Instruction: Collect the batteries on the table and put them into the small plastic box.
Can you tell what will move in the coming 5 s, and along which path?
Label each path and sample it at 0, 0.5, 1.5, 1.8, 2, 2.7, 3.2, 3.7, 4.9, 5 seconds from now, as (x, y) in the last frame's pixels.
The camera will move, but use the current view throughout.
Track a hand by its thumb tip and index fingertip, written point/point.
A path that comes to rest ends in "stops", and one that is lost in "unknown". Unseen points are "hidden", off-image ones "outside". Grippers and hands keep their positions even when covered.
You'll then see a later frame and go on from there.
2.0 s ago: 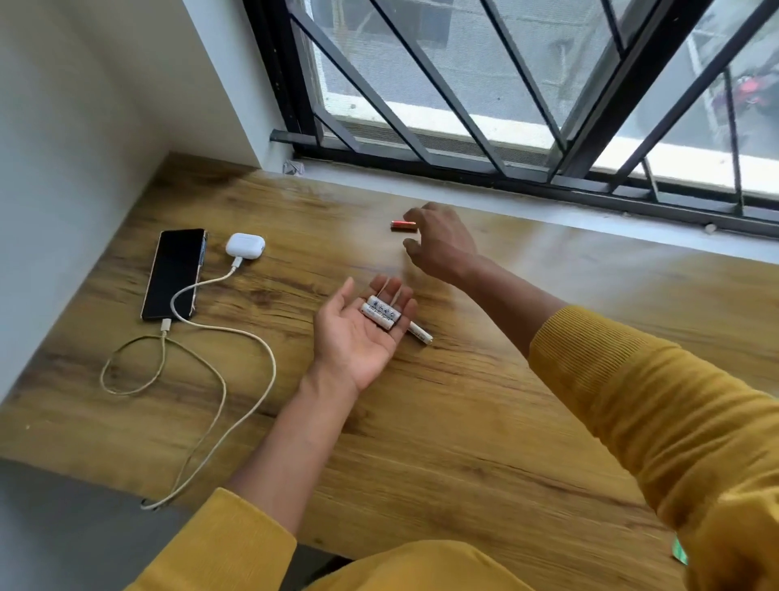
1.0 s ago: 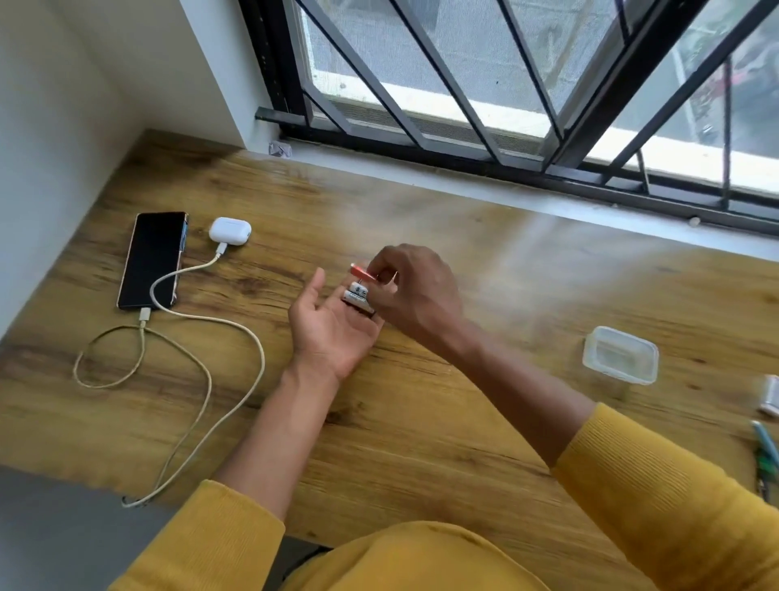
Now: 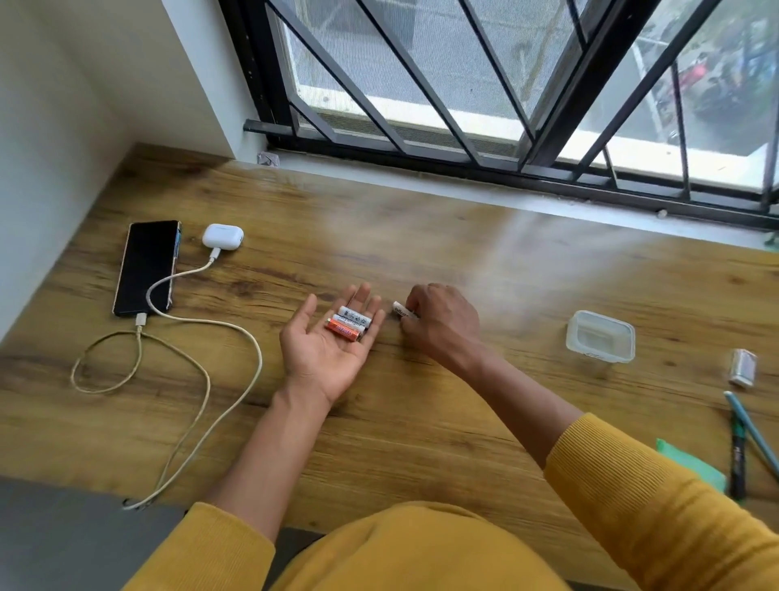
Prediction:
red battery: (342, 330) (385, 377) (498, 501) outside outside outside outside outside outside outside
white battery: (404, 312) (362, 335) (502, 527) outside outside outside outside outside outside outside
pair of white batteries: (352, 319) (393, 365) (503, 485) hidden hidden hidden hidden outside outside outside
left hand: (322, 295)/(358, 292) (337, 299)/(383, 297) (500, 472)/(530, 454) (563, 590)/(589, 563) outside outside outside outside outside outside
right hand: (408, 313)/(410, 310) (355, 341)/(366, 330) (525, 534)/(516, 519) outside outside outside outside outside outside outside

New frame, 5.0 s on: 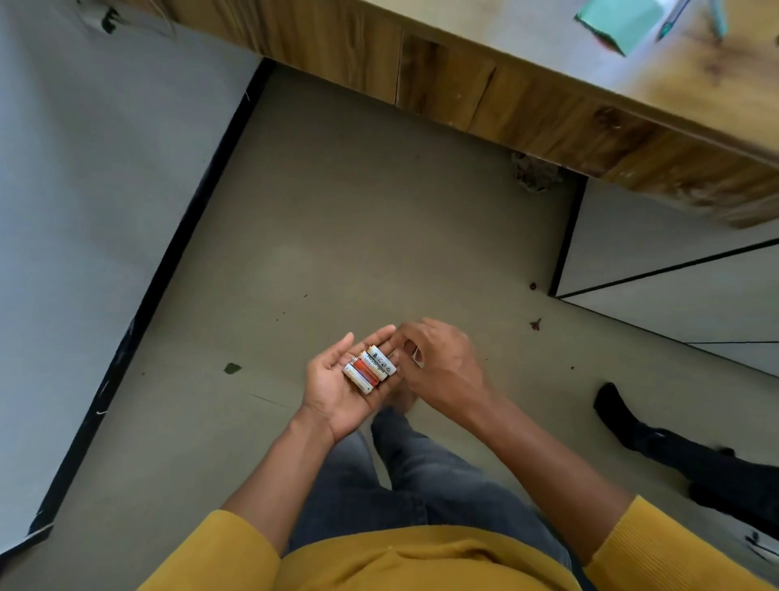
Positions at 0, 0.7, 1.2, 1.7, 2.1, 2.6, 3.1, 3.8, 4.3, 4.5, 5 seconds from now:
red battery: (366, 372) (364, 378) (452, 296) (458, 266) (445, 245) (468, 231) (473, 223) (471, 228) (464, 236) (458, 234) (464, 191)
white battery: (358, 379) (354, 383) (444, 300) (454, 271) (442, 247) (466, 232) (471, 225) (469, 230) (462, 238) (456, 237) (438, 204)
white battery: hidden hidden hidden hidden hidden hidden hidden (531, 201) (471, 207) (463, 205) (448, 188)
pair of white batteries: (379, 362) (380, 372) (467, 291) (466, 261) (451, 241) (473, 228) (479, 221) (477, 226) (469, 232) (464, 228) (471, 182)
left hand: (359, 338)/(395, 336) (367, 344)/(403, 351) (456, 267)/(488, 276) (456, 246)/(480, 246) (439, 232)/(456, 231) (467, 218)/(483, 219) (474, 210)/(489, 213) (472, 216)/(486, 219) (456, 221)/(475, 221) (448, 216)/(468, 213) (423, 173)/(456, 168)
right hand: (400, 352)/(396, 350) (401, 385)/(397, 374) (523, 262)/(522, 261) (496, 233)/(496, 225) (476, 234)/(479, 228) (517, 219)/(524, 210) (536, 205)/(544, 191) (525, 201)/(535, 202) (476, 214)/(474, 209) (469, 211)/(466, 205) (450, 196)/(452, 185)

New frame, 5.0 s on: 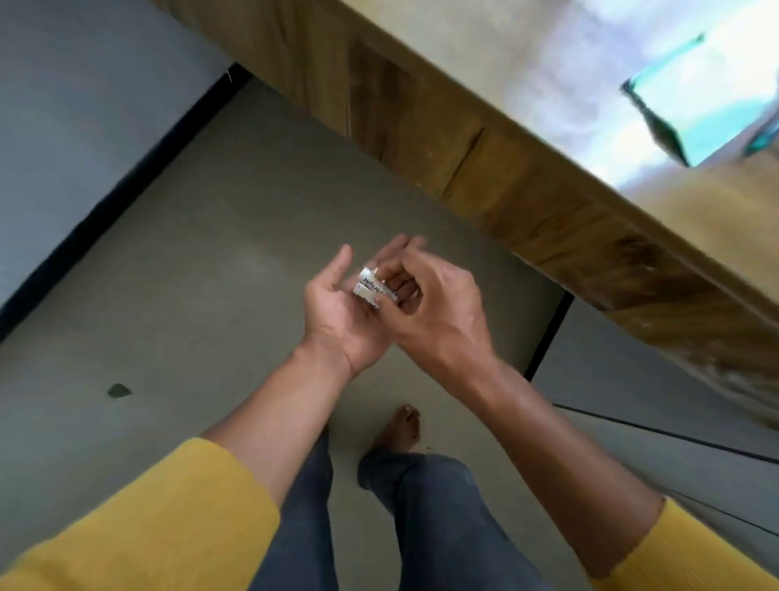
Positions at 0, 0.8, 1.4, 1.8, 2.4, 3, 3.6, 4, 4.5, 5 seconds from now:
red battery: (427, 269) (458, 52) outside outside outside outside outside outside outside outside
white battery: (368, 295) (443, 0) outside outside outside outside outside outside hidden hidden
white battery: (377, 285) outside outside outside outside outside outside outside outside outside
pair of white batteries: (438, 259) (481, 10) outside outside outside outside outside outside stops
left hand: (354, 247)/(408, 249) outside outside outside outside outside outside outside outside outside
right hand: (378, 298)/(384, 284) outside outside outside outside outside outside outside outside outside

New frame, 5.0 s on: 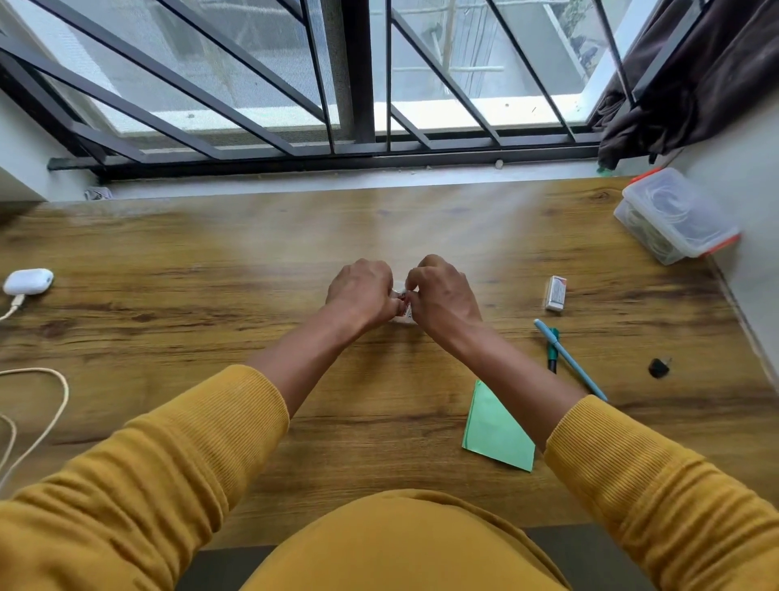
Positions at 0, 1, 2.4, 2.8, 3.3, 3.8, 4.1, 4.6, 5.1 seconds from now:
red battery: (405, 307) (405, 307) (405, 307) (405, 307) (405, 307) (405, 307) (405, 307) (405, 307) (427, 356)
white battery: hidden hidden (399, 308) (399, 308) (399, 308) (399, 308) (399, 308) (399, 308) (418, 360)
white battery: (390, 307) (390, 307) (390, 307) (390, 307) (390, 307) (390, 307) (390, 307) (390, 307) (407, 360)
pair of white batteries: (415, 306) (415, 306) (415, 306) (415, 306) (415, 306) (415, 306) (415, 306) (415, 306) (441, 353)
small clear plastic box: (402, 306) (402, 306) (402, 306) (402, 306) (402, 306) (402, 306) (402, 306) (413, 306) (432, 361)
left hand: (403, 301)/(385, 296) (392, 298)/(384, 309) (386, 311)/(383, 295) (389, 306)/(385, 295) (434, 309)/(440, 294) (439, 358)/(447, 342) (430, 361)/(428, 336) (394, 319)/(386, 299) (407, 375)/(398, 351)
right hand: (410, 292)/(413, 293) (408, 303)/(400, 301) (432, 310)/(422, 314) (424, 320)/(409, 318) (464, 319)/(446, 310) (496, 346)/(485, 334) (477, 352)/(472, 330) (445, 320)/(439, 305) (468, 369)/(458, 361)

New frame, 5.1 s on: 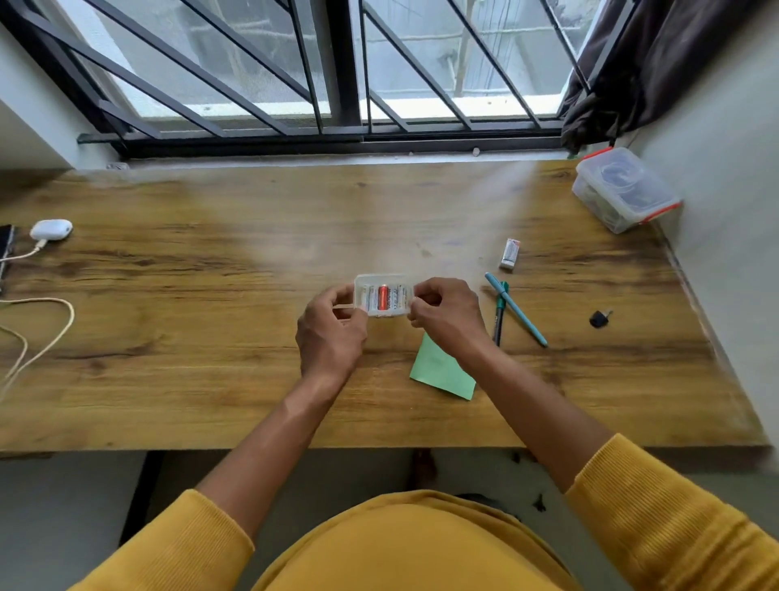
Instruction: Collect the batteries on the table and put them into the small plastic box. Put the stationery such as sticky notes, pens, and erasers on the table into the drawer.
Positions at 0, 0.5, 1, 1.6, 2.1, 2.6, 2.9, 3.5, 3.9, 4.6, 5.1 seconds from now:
red battery: (383, 297) (388, 392) (405, 406) stops
white battery: (374, 297) (377, 391) (394, 405) stops
white battery: (364, 297) (367, 393) (383, 404) stops
pair of white batteries: (398, 297) (403, 393) (420, 407) stops
small clear plastic box: (383, 295) (388, 389) (403, 405) stops
wooden drawer: hidden (501, 490) (501, 490) (501, 490) (485, 465) (475, 467) (479, 494) (486, 534) (486, 534) (491, 553) outside
left hand: (358, 302)/(353, 283) (358, 401)/(352, 377) (354, 418)/(361, 404) (409, 479)/(436, 478) (382, 453)/(418, 435) (382, 458)/(426, 448) (382, 487)/(425, 474) (425, 575)/(458, 570) (470, 537)/(472, 527) (459, 533)/(442, 543) outside
right hand: (415, 303)/(408, 298) (418, 399)/(417, 386) (447, 408)/(446, 396) (499, 468)/(485, 474) (488, 469)/(491, 448) (487, 469)/(486, 452) (492, 504)/(490, 484) (494, 564)/(476, 556) (495, 540)/(477, 537) (478, 532)/(483, 534) outside

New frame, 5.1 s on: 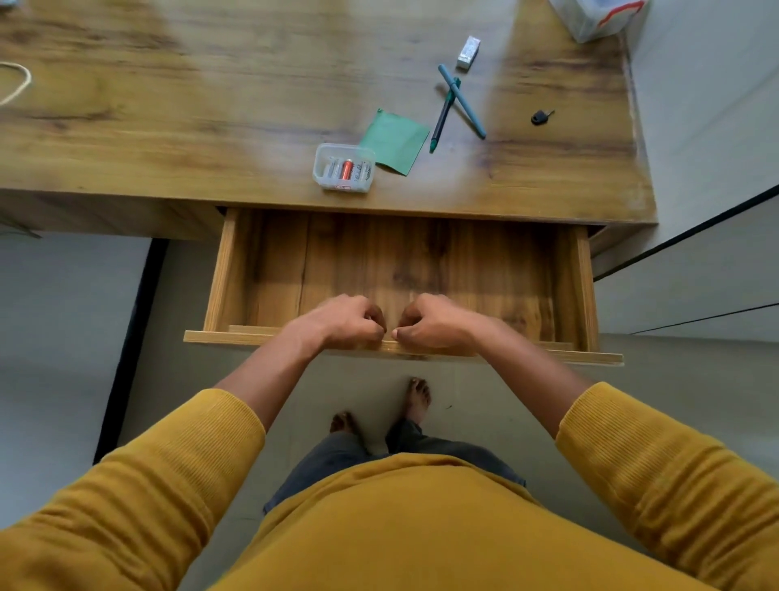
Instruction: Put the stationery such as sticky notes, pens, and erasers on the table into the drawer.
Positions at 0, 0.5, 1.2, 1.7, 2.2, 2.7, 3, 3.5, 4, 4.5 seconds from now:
red battery: (347, 171) (347, 171) (347, 171) (347, 171) (347, 171) (347, 171) (347, 171) (347, 171) (351, 215) (381, 269)
white battery: (337, 169) (337, 169) (337, 169) (337, 169) (337, 169) (337, 169) (337, 169) (337, 169) (341, 215) (373, 269)
white battery: (327, 168) (327, 168) (327, 168) (327, 168) (327, 168) (327, 168) (327, 168) (327, 168) (333, 215) (365, 269)
pair of white batteries: (360, 172) (360, 172) (360, 172) (360, 172) (360, 172) (360, 172) (360, 172) (360, 172) (365, 215) (394, 269)
small clear plastic box: (344, 168) (344, 168) (344, 168) (344, 168) (344, 168) (344, 168) (344, 168) (345, 167) (349, 212) (381, 268)
wooden drawer: (407, 349) (398, 409) (388, 450) (388, 495) (384, 500) (368, 500) stops
left hand: (379, 335)/(385, 334) (375, 394)/(381, 388) (372, 440)/(371, 426) (369, 477)/(370, 457) (373, 481)/(370, 461) (328, 287)/(337, 282) (295, 177)/(299, 170) (313, 160)/(316, 156) (318, 212)/(317, 203) (360, 277)/(356, 259)
right hand: (392, 331)/(399, 334) (383, 389)/(391, 389) (384, 430)/(388, 426) (385, 478)/(389, 462) (385, 481)/(389, 464) (371, 331)/(373, 337) (376, 196)/(379, 185) (372, 165)/(376, 165) (380, 205)/(383, 208) (408, 262)/(409, 265)

